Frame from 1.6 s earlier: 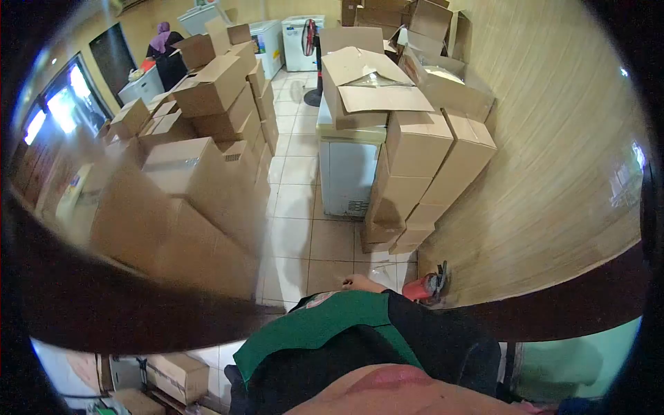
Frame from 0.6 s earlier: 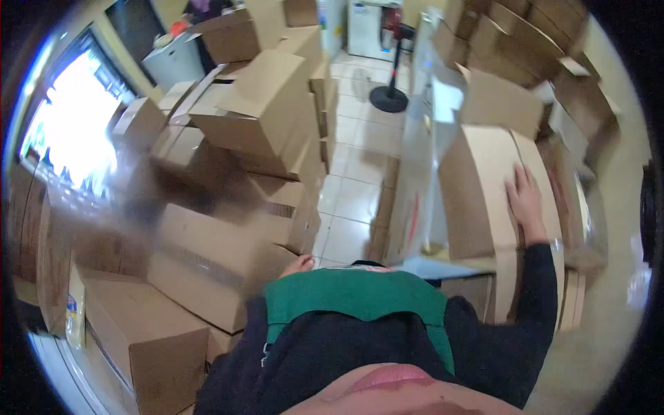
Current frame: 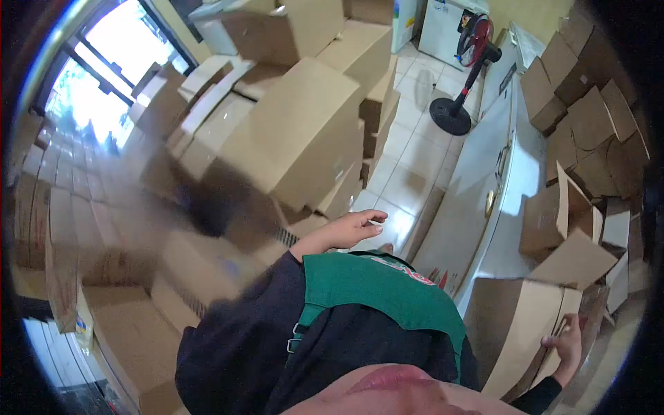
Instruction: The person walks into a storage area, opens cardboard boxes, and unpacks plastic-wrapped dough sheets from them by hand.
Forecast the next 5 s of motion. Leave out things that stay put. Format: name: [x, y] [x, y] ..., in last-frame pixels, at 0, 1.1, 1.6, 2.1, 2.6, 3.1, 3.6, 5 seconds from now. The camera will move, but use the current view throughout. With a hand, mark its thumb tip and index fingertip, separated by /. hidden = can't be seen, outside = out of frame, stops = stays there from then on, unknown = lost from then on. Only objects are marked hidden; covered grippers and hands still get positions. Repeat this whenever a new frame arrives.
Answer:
left hand: [377, 227]/[384, 215] [545, 42]/[557, 38] unknown
right hand: [546, 339]/[564, 316] [535, 339]/[540, 353] [533, 329]/[530, 346] unknown

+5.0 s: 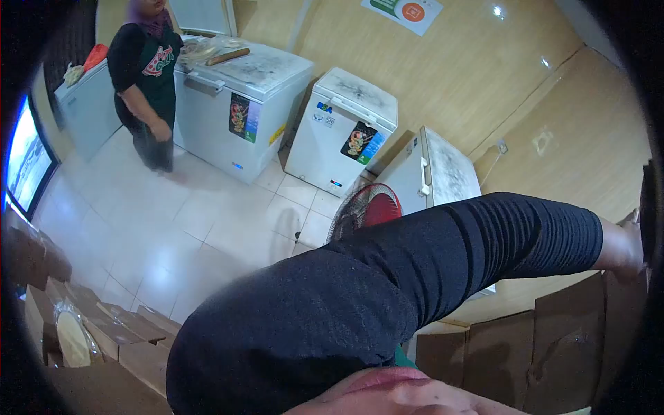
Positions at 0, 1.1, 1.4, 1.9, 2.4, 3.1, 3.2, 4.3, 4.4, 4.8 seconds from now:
open cardboard box: hidden [624, 324] hidden [627, 316] [595, 366] outside outside outside outside outside

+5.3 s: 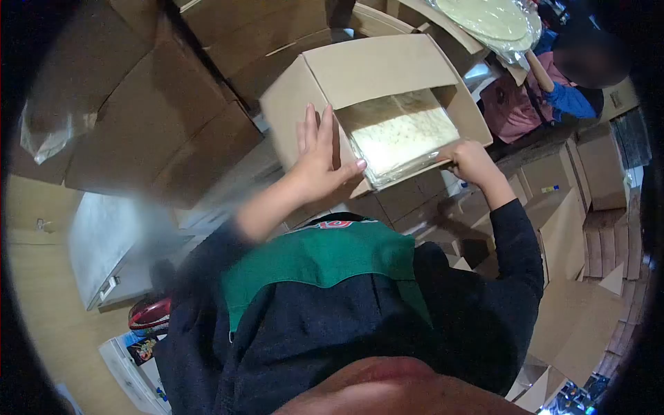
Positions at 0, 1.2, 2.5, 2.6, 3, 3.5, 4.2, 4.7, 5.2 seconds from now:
open cardboard box: [373, 119] [387, 107] [379, 103] [377, 101] [378, 96] [378, 96] [374, 91] stops
plastic-wrapped square dough sheets: [399, 135] [399, 135] [381, 113] [381, 120] [379, 115] [392, 123] [383, 119] [395, 121] [396, 135]
left hand: [363, 167]/[324, 106] [319, 31]/[308, 39] [318, 36]/[309, 44] [318, 35]/[310, 43] stops
right hand: [456, 164]/[445, 160] [430, 178]/[425, 166] [402, 92]/[386, 75] [383, 92]/[371, 78] [392, 93]/[383, 69] [396, 87]/[391, 86] [382, 80]/[382, 69] [398, 90]/[407, 90] [422, 103]/[410, 93]

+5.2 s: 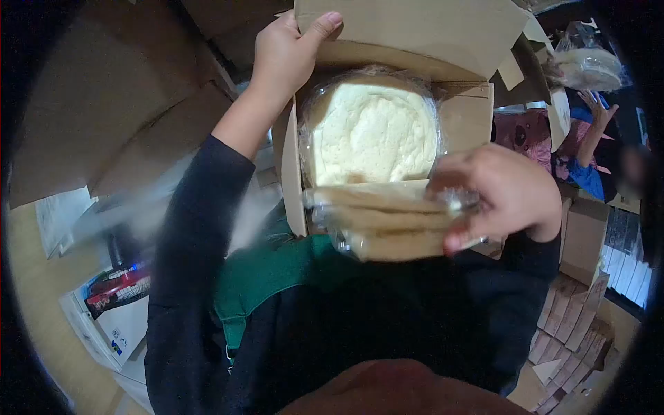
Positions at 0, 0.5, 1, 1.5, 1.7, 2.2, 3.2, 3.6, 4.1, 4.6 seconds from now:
open cardboard box: [392, 140] [388, 137] [387, 134] [388, 130] [388, 134] [390, 132] [389, 127] [389, 122] [387, 108] [384, 95]
plastic-wrapped square dough sheets: [394, 220] [382, 156] [381, 156] [386, 213] [388, 218] [392, 178] [387, 258] stops
plastic-wrapped round dough sheets: [373, 133] [371, 140] [368, 148] [365, 156] [366, 162] [384, 96] hidden hidden hidden hidden
left hand: [338, 20]/[327, 25] [338, 17]/[324, 23] [337, 18]/[321, 22] [338, 16]/[322, 21] [336, 18]/[319, 21] [336, 17]/[320, 20] [341, 18]/[331, 23] [332, 26]/[322, 24] [301, 106]/[276, 43] [296, 77]/[279, 28]
right hand: [450, 245]/[442, 197] [372, 87]/[380, 93] [379, 95]/[387, 96] [429, 199]/[434, 173] [431, 209]/[438, 186] [414, 133]/[415, 109] [474, 168]/[480, 166] [470, 167]/[478, 165] [473, 136]/[482, 132] [475, 106]/[485, 96]

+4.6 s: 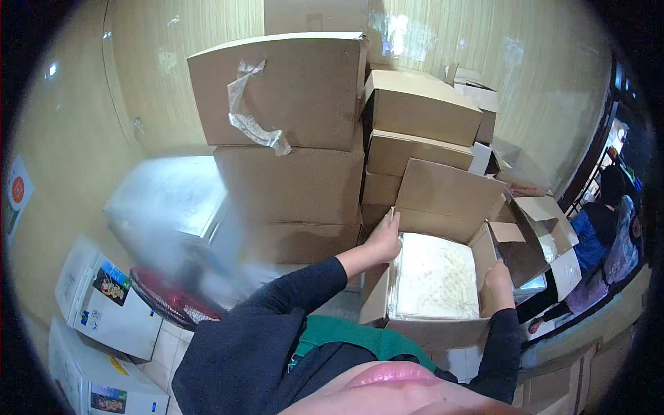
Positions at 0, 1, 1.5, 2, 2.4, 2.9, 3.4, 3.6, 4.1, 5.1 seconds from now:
open cardboard box: [436, 265] [425, 275] [421, 285] [428, 289] [422, 280] [431, 281] [357, 253] stops
cardboard box with loose tape: [280, 93] [280, 92] [281, 88] [272, 97] [270, 91] [282, 90] [271, 92] [274, 90] [276, 78] [267, 67]
left hand: [396, 240]/[394, 212] [296, 70]/[283, 36] [287, 64]/[281, 38] [279, 59]/[272, 40] [281, 57]/[270, 30] [288, 63]/[276, 33] [283, 68]/[268, 35] [288, 69]/[273, 37] [296, 62]/[273, 12] [220, 59]/[223, 30]
right hand: [490, 270]/[498, 263] [491, 276]/[496, 265] [470, 225]/[479, 210] [474, 332]/[480, 327] [492, 300]/[495, 295] [503, 302]/[509, 299] [460, 199]/[484, 162] [342, 35]/[346, 26] [328, 1]/[345, 4] [276, 48]/[262, 13]

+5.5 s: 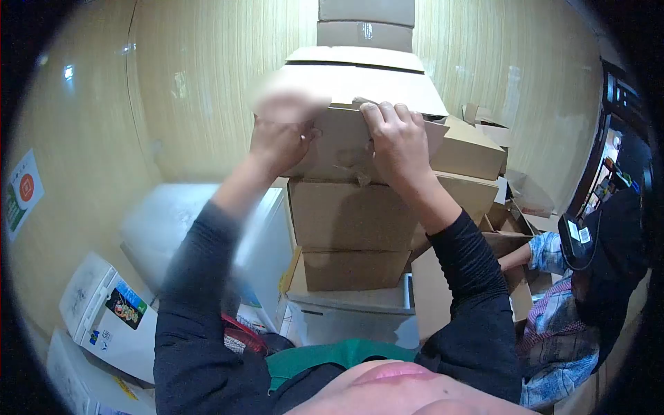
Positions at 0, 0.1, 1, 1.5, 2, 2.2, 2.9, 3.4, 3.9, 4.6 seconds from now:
cardboard box with loose tape: [351, 119] [350, 120] [354, 114] [354, 117] [351, 109] [353, 110] [360, 154] [379, 168] [376, 156] [388, 148]
plastic-wrapped stack of dough sheets: hidden hidden [347, 85] [347, 85] [342, 81] [343, 79] [371, 100] [394, 120] [578, 204] [527, 179]
left hand: [310, 129]/[315, 103] [310, 134]/[315, 107] [311, 134]/[292, 98] [308, 143]/[292, 105] [301, 137]/[281, 110] [305, 133]/[284, 106] [309, 163]/[292, 136] [318, 168]/[296, 144] [327, 150]/[308, 123] [348, 128]/[341, 110]
right hand: [374, 124]/[366, 107] [374, 128]/[368, 112] [412, 101]/[444, 67] [433, 97]/[471, 80] [412, 82]/[431, 73] [395, 70]/[429, 79] [429, 59]/[418, 57] [470, 67]/[453, 57] [593, 161]/[586, 142] [568, 190]/[565, 181]

